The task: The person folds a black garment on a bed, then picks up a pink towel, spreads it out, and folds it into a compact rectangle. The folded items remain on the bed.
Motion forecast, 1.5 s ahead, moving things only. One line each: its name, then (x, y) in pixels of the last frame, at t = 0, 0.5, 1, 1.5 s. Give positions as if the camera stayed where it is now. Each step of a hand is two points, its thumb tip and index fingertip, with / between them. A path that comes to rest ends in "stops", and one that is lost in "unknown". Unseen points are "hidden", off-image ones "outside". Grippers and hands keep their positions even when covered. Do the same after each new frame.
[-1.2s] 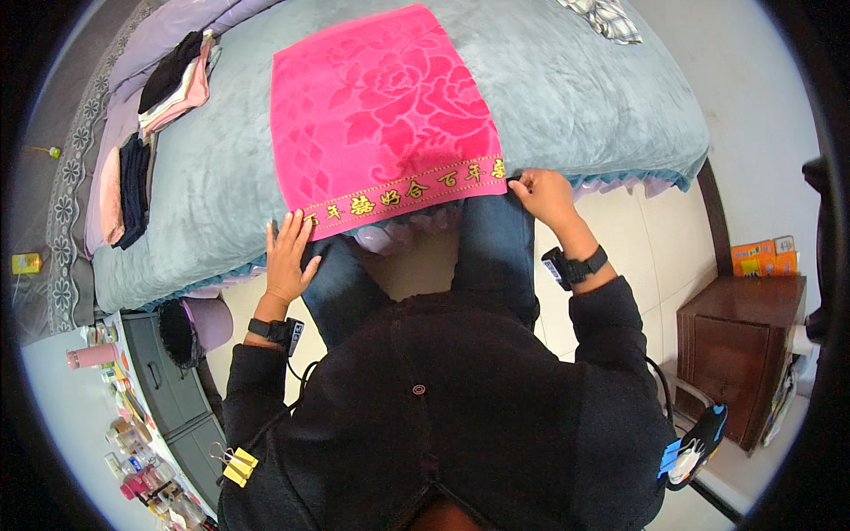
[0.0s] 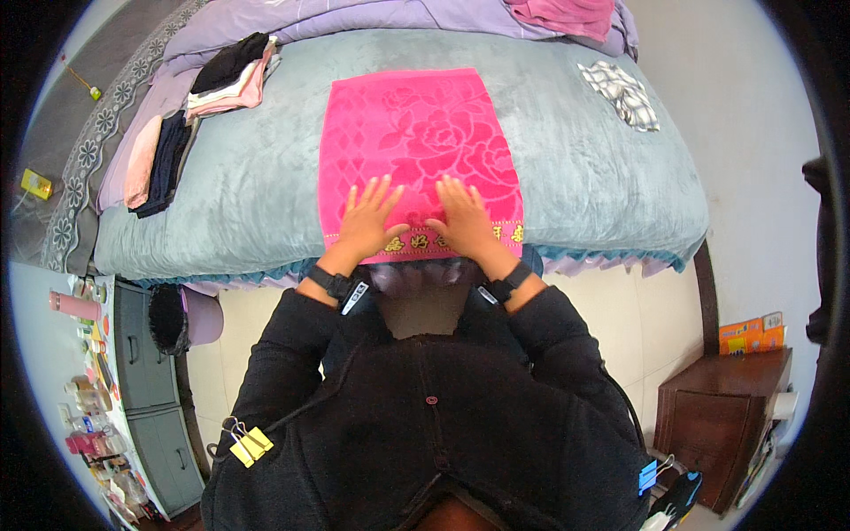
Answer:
left hand: (405, 225)/(398, 184) (398, 198)/(384, 155) (341, 175)/(312, 153) (414, 176)/(408, 141)
right hand: (428, 221)/(442, 179) (434, 186)/(453, 152) (487, 162)/(510, 138) (432, 167)/(436, 133)

